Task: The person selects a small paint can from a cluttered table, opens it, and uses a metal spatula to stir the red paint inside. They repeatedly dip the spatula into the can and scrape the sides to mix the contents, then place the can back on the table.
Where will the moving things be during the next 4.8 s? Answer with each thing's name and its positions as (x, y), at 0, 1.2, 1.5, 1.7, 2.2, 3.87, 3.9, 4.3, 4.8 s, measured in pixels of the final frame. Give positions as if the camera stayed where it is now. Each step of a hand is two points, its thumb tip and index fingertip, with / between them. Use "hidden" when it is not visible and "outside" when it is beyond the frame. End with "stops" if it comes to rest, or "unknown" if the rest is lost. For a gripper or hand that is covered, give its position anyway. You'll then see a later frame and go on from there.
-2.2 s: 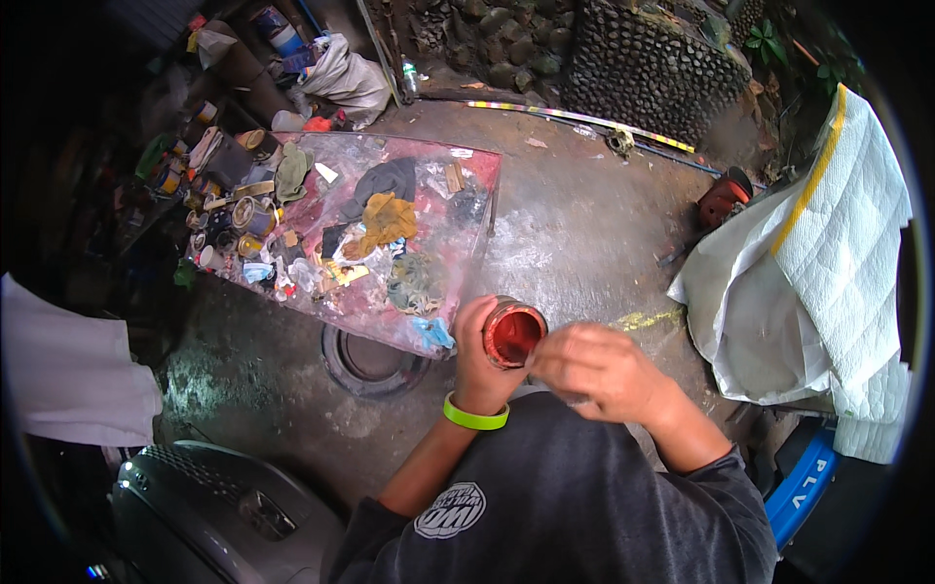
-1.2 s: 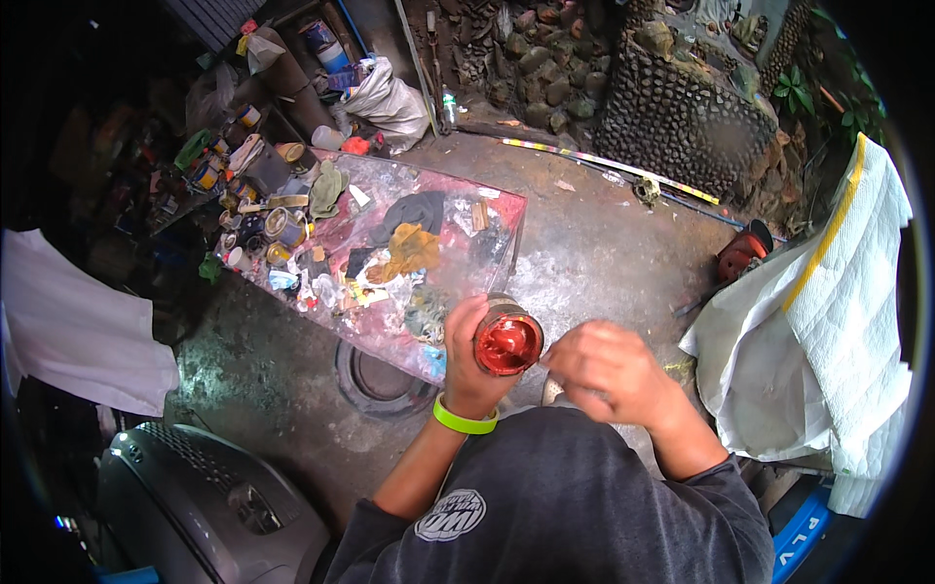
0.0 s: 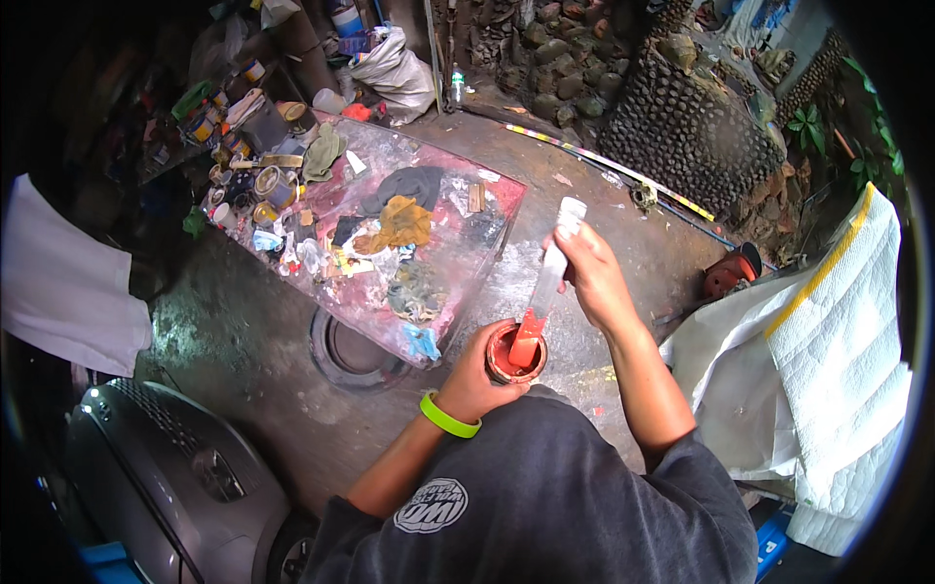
small can of red paint: (516, 355) (372, 405) (381, 398) (390, 384) (403, 373) (414, 380) (414, 379) (412, 379) (394, 420)
metal spatula: (546, 285) (292, 373) (311, 358) (321, 344) (332, 333) (357, 327) (358, 325) (357, 326) (380, 437)
left hand: (525, 389)/(508, 321) (405, 423)/(355, 383) (413, 415)/(364, 378) (422, 406)/(375, 362) (434, 398)/(390, 351) (444, 404)/(397, 356) (444, 404)/(397, 356) (442, 403)/(395, 355) (421, 425)/(366, 409)
right hand: (560, 229)/(547, 244) (240, 346)/(258, 358) (263, 328)/(281, 344) (275, 308)/(292, 326) (286, 295)/(303, 312) (316, 281)/(329, 301) (317, 281)/(330, 300) (318, 277)/(329, 298) (386, 445)/(376, 437)

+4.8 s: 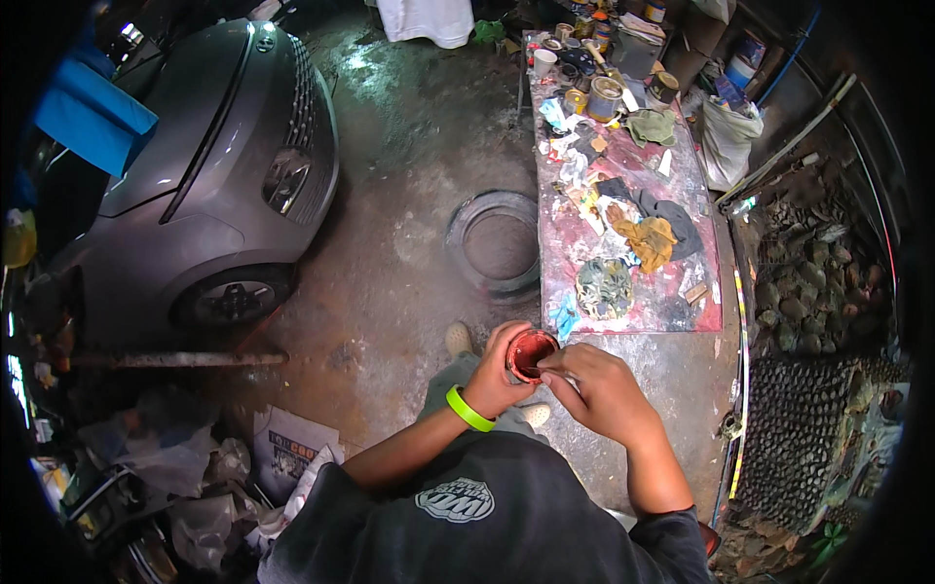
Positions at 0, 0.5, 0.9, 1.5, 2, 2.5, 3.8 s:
small can of red paint: (532, 355) (390, 247) (315, 199) (338, 79) (390, 7) outside outside
metal spatula: (552, 371) (374, 233) (299, 166) (335, 45) outside outside outside
left hand: (538, 382)/(529, 324) (403, 268)/(374, 217) (324, 213)/(305, 178) (348, 87)/(334, 64) (394, 11)/outside outside outside
right hand: (548, 381)/(548, 366) (379, 244)/(368, 226) (306, 174)/(298, 161) (336, 48)/(337, 43) outside outside outside

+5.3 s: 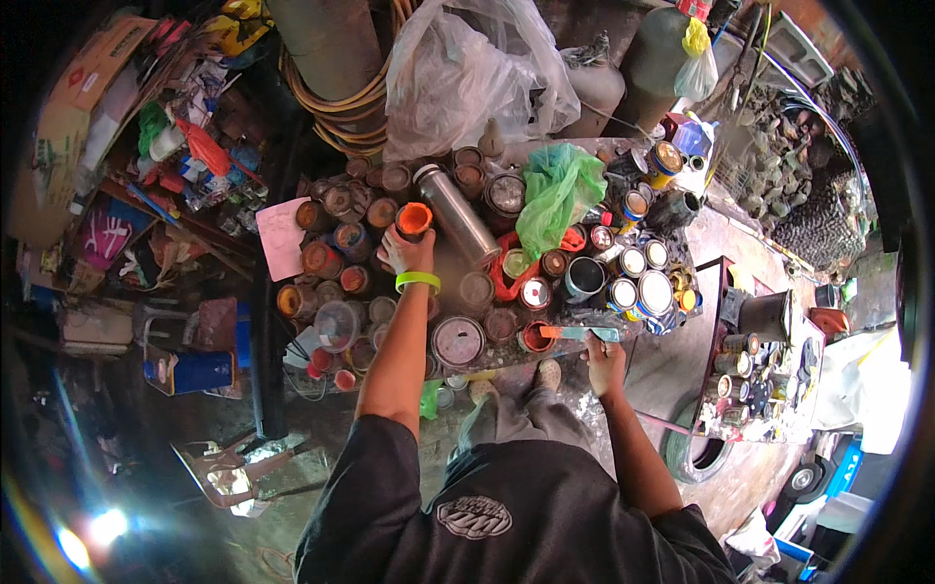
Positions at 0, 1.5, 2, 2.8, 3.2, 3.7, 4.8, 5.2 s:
metal spatula: (579, 333) (583, 353) (588, 351) (588, 351) (591, 350) (591, 332) stops
can of orange paint: (413, 222) (539, 339) stops
left hand: (431, 232)/(393, 224) (509, 358)/(516, 316) (511, 356)/(520, 318) stops
right hand: (588, 333)/(587, 334) (570, 333)/(569, 323) (575, 334)/(572, 327) stops

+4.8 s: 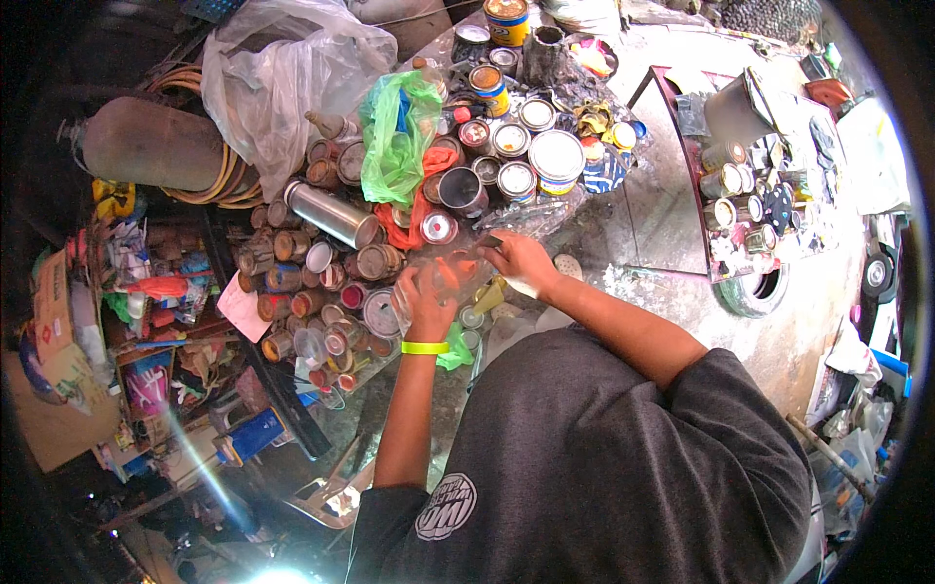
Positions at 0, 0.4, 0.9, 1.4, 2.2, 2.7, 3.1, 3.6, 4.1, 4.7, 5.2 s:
can of orange paint: (440, 279) (441, 277) (443, 278) (440, 279) (459, 292) (456, 330) (489, 317) (557, 284) (581, 241) (656, 181) (645, 184)
orange-stained can lid: (622, 136) (622, 136) (622, 136) (622, 136) (622, 136) (622, 136) (622, 136) (636, 130) (649, 125) (673, 169) (649, 181)
left hand: (447, 298)/(428, 265) (449, 297)/(429, 264) (455, 297)/(421, 269) (458, 292)/(421, 276) (471, 316)/(430, 290) (466, 356)/(427, 320) (500, 340)/(457, 304) (580, 305)/(519, 277) (599, 265)/(549, 231) (666, 214)/(628, 165) (659, 198)/(621, 164)
right hand: (481, 254)/(485, 248) (483, 251)/(485, 246) (484, 250)/(488, 243) (487, 248)/(493, 242) (488, 252)/(498, 247) (499, 257)/(510, 249) (630, 189)/(644, 163) (611, 155)/(613, 117) (643, 134)/(646, 109) (681, 202)/(680, 152) (653, 193)/(650, 153)

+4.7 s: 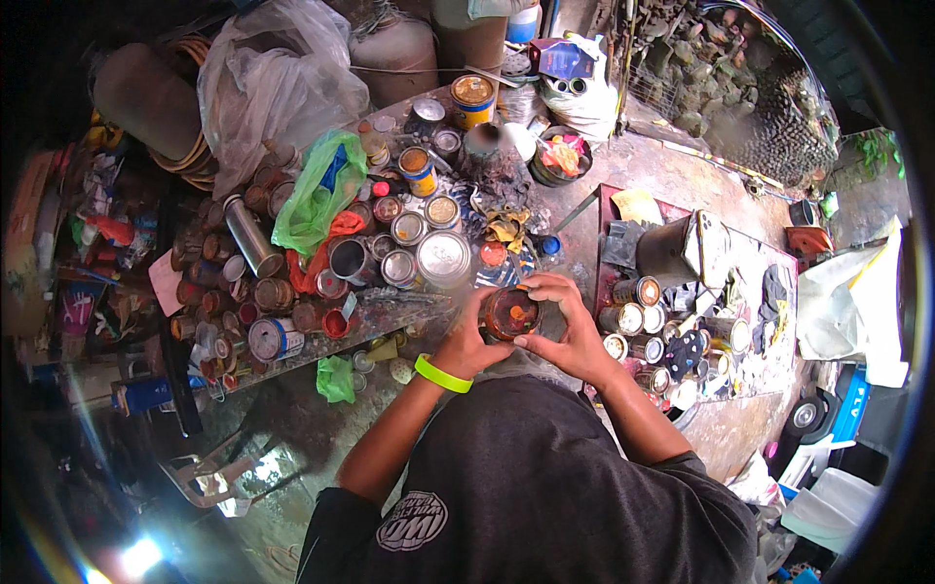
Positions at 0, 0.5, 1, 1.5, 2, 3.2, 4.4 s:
can of orange paint: (508, 314) (499, 312) (490, 313) (415, 337) (285, 454) (168, 490) (172, 219)
orange-stained can lid: (513, 312) (501, 312) (495, 334) (426, 352) (292, 463) (166, 495) (170, 215)
left hand: (516, 344)/(496, 288) (512, 328)/(473, 291) (490, 340)/(466, 294) (424, 359)/(389, 328) (296, 469)/(280, 447) (165, 500)/(169, 495) (158, 218)/(175, 219)
right hand: (519, 343)/(532, 296) (497, 325)/(530, 280) (494, 345)/(516, 263) (428, 356)/(425, 299) (290, 467)/(282, 440) (135, 478)/(134, 475) (221, 512)/(233, 509)

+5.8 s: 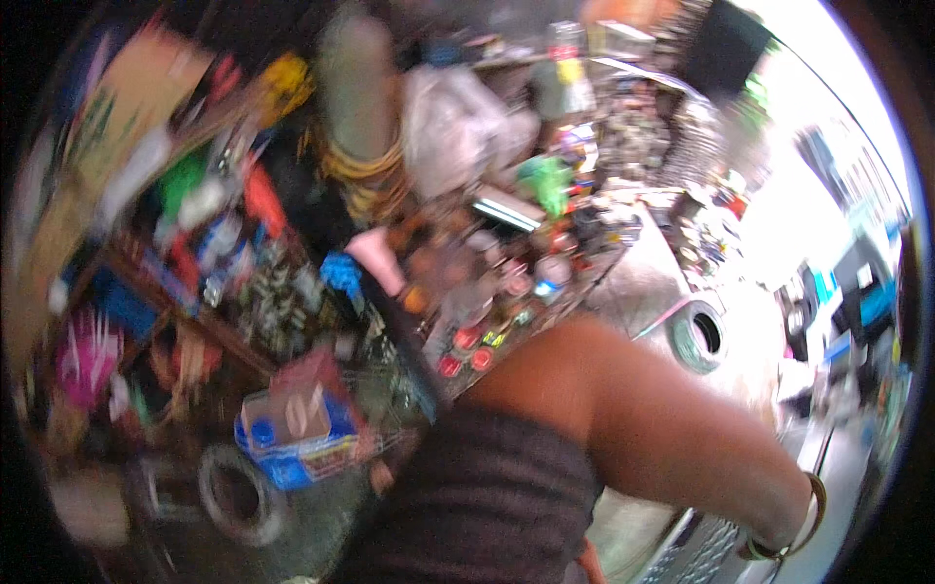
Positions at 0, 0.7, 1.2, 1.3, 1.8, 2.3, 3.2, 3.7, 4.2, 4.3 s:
small can of red paint: (590, 248) (590, 248) (559, 256) (561, 256) (620, 258) (770, 285) (811, 292) (819, 289) (827, 278) (826, 272)
metal spatula: (598, 230) (598, 230) (566, 239) (569, 240) (631, 252) (798, 280) (831, 274) (836, 275) (839, 264) (837, 260)
left hand: (748, 513)/(764, 488) (601, 305)/(565, 291) (553, 267)/(521, 270) (554, 270)/(526, 274) (600, 279)/(583, 261) (741, 315)/(738, 293) (785, 321)/(789, 311) (796, 316)/(800, 305) (807, 305)/(811, 291) (808, 300)/(811, 286)
right hand: (550, 515)/(548, 511) (626, 522)/(616, 523) (664, 436)/(657, 443) (666, 432)/(661, 439) (696, 300)/(691, 297) (764, 306)/(765, 296) (805, 306)/(805, 304) (813, 305)/(813, 302) (821, 297)/(822, 291) (820, 293)/(821, 288)

